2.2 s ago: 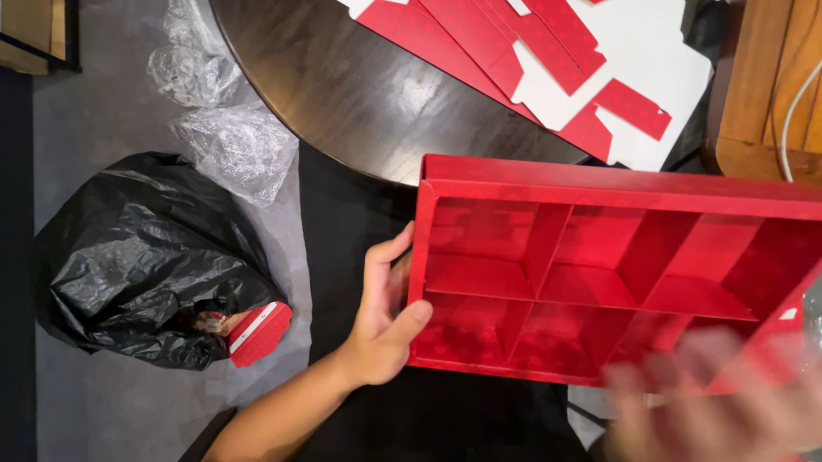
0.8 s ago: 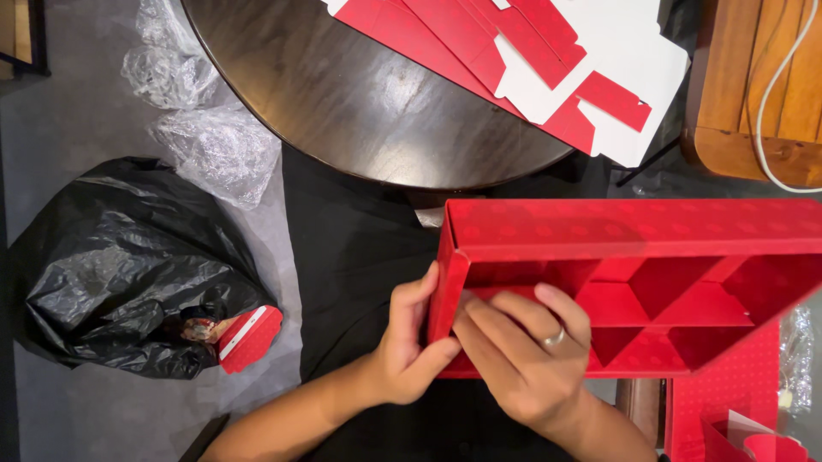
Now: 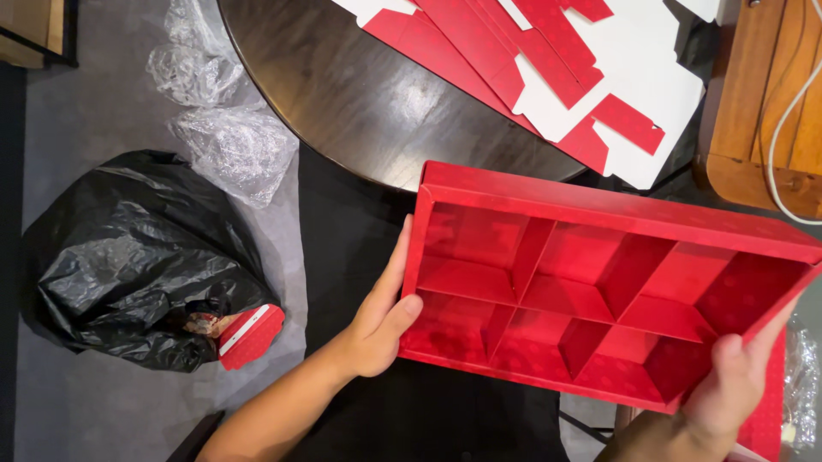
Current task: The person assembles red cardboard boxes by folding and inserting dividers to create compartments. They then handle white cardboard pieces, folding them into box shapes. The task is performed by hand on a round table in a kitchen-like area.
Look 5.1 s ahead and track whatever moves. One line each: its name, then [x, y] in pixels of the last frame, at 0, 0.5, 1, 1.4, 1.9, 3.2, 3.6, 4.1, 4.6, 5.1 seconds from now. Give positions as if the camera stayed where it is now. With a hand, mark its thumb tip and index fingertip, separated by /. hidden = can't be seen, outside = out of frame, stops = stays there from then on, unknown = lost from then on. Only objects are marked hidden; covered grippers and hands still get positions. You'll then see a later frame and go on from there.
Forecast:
red six-compartment cardboard box: [591, 289] [536, 272] [533, 253] [555, 225] [555, 226] [560, 259] [534, 259] [487, 255] [484, 253] [496, 253]
left hand: [418, 297]/[409, 223] [379, 254]/[381, 188] [408, 245]/[382, 166] [426, 266]/[380, 182] [435, 271]/[380, 190] [380, 252]/[368, 170] [372, 240]/[370, 171] [355, 231]/[342, 149] [358, 221]/[342, 138] [379, 234]/[359, 139]
right hand: [730, 339]/[787, 266] [675, 301]/[699, 231] [670, 293]/[729, 260] [489, 275]/[512, 252] [492, 271]/[505, 264] [714, 299]/[791, 210] [712, 293]/[717, 212] [677, 280]/[639, 198] [651, 289]/[643, 203] [650, 270]/[654, 200]

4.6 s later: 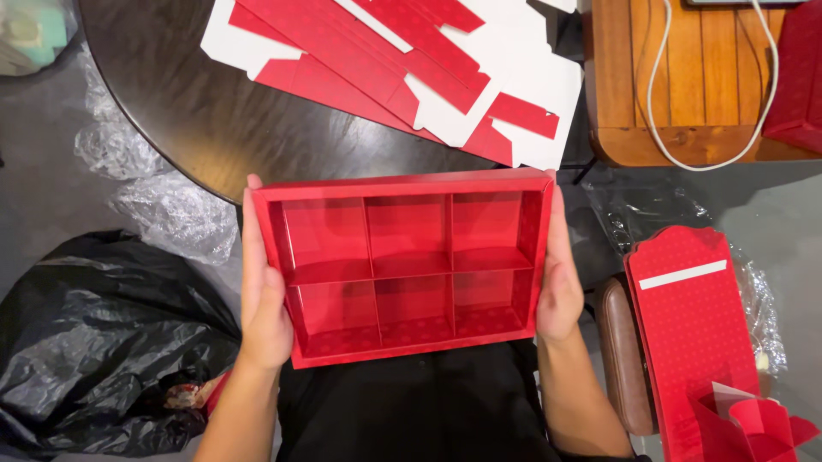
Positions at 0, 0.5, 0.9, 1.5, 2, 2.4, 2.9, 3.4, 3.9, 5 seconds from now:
red six-compartment cardboard box: [408, 266] [421, 264] [432, 257] [440, 221] [421, 252] [419, 267] [425, 267] [432, 267] [435, 272] [428, 238]
left hand: [273, 264]/[251, 187] [294, 273]/[265, 186] [267, 266]/[279, 168] [298, 259]/[301, 183] [285, 230]/[283, 195] [284, 245]/[291, 195] [293, 250]/[292, 188] [298, 259]/[299, 205] [301, 264]/[290, 195] [300, 253]/[288, 184]
right hand: [564, 265]/[549, 186] [563, 246]/[559, 180] [561, 255]/[582, 174] [563, 226]/[587, 164] [563, 285]/[598, 221] [554, 295]/[585, 218] [558, 273]/[584, 198] [566, 262]/[594, 199] [579, 258]/[590, 194] [545, 241]/[558, 191]

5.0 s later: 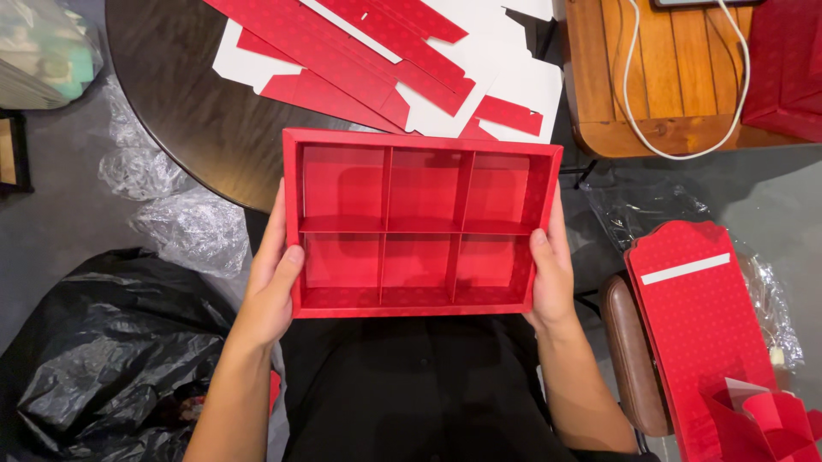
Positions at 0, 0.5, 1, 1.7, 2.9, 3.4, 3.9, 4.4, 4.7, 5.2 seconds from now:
red six-compartment cardboard box: [419, 225] [433, 223] [412, 218] [691, 214] outside hidden hidden hidden hidden hidden
red and white cardboard box blank: [388, 32] [388, 32] [388, 32] [388, 32] [388, 32] outside outside [330, 97] [336, 117] [346, 152]
left hand: [301, 245]/[290, 184] [322, 250]/[304, 181] [298, 239]/[288, 171] [502, 214]/[482, 105] [409, 250]/[423, 222] [350, 281]/[355, 244] [337, 238]/[338, 193] [333, 175]/[363, 96] [361, 212]/[358, 213] [360, 235]/[375, 190]
right hand: [535, 229]/[546, 183] [562, 227]/[562, 170] [621, 228]/[586, 163] [678, 316]/[682, 294] [694, 123]/[713, 86] [351, 63]/outside outside outside [444, 59]/outside [432, 250]/[420, 207]

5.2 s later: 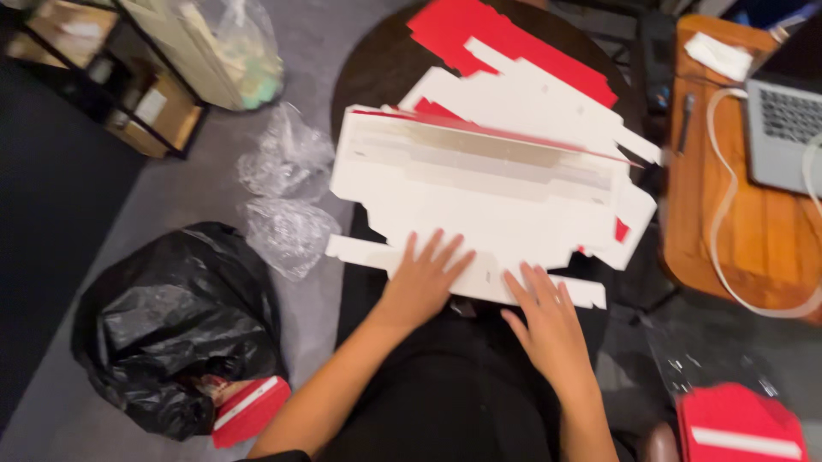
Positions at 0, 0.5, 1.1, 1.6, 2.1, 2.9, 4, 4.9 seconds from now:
red and white cardboard box blank: [473, 205] [479, 213] [475, 231] [479, 214] [486, 198] [487, 198] [489, 173] [494, 160]
left hand: [447, 277]/[476, 245] [450, 297]/[463, 239] [379, 287]/[395, 262] [402, 255]/[409, 239] [446, 235]/[455, 192] [422, 274]/[441, 254] [432, 268]/[449, 246] [449, 256]/[465, 229]
right hand: [504, 314]/[508, 271] [508, 293]/[496, 250] [534, 304]/[516, 274] [546, 266]/[577, 254] [493, 247]/[508, 203] [513, 285]/[510, 265] [529, 269]/[519, 249] [471, 248]/[471, 222]

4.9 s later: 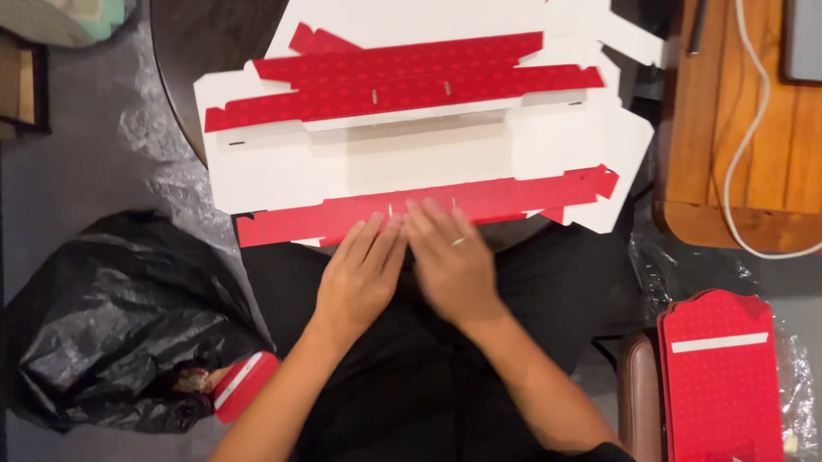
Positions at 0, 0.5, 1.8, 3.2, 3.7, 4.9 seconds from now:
red and white cardboard box blank: [414, 151] [415, 152] [410, 182] [407, 164] [413, 159] [408, 176]
left hand: [390, 254]/[403, 221] [322, 261]/[321, 229] [385, 285]/[393, 261] [340, 283]/[331, 246] [405, 234]/[410, 180] [397, 256]/[406, 232]
right hand: [417, 241]/[409, 212] [526, 217]/[557, 173] [491, 264]/[476, 247] [515, 241]/[545, 193] [449, 242]/[459, 185] [444, 251]/[451, 223]

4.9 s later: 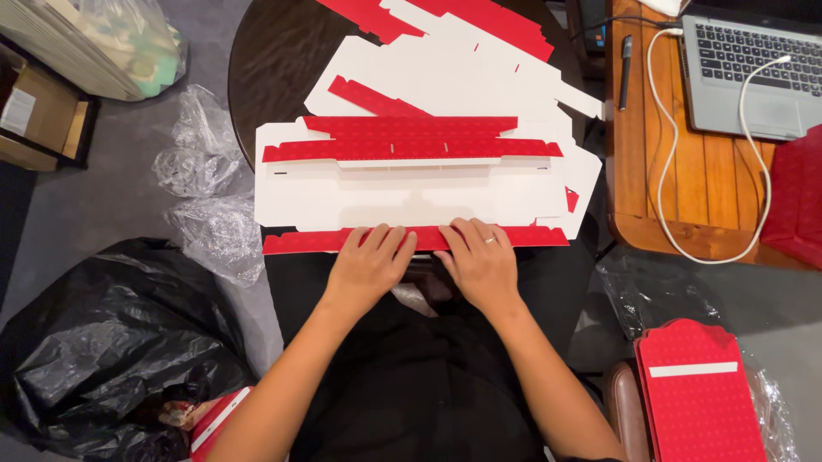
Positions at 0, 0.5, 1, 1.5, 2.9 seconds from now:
red and white cardboard box blank: [411, 187] [413, 190] [413, 186] [416, 180] [427, 168]
left hand: [399, 254]/[407, 232] [395, 254]/[404, 237] [402, 245]/[401, 238] [413, 229]/[399, 217] [422, 222]/[406, 209]
right hand: [438, 254]/[445, 227] [438, 254]/[446, 228] [438, 246]/[449, 231] [430, 226]/[452, 218] [432, 213]/[452, 201]

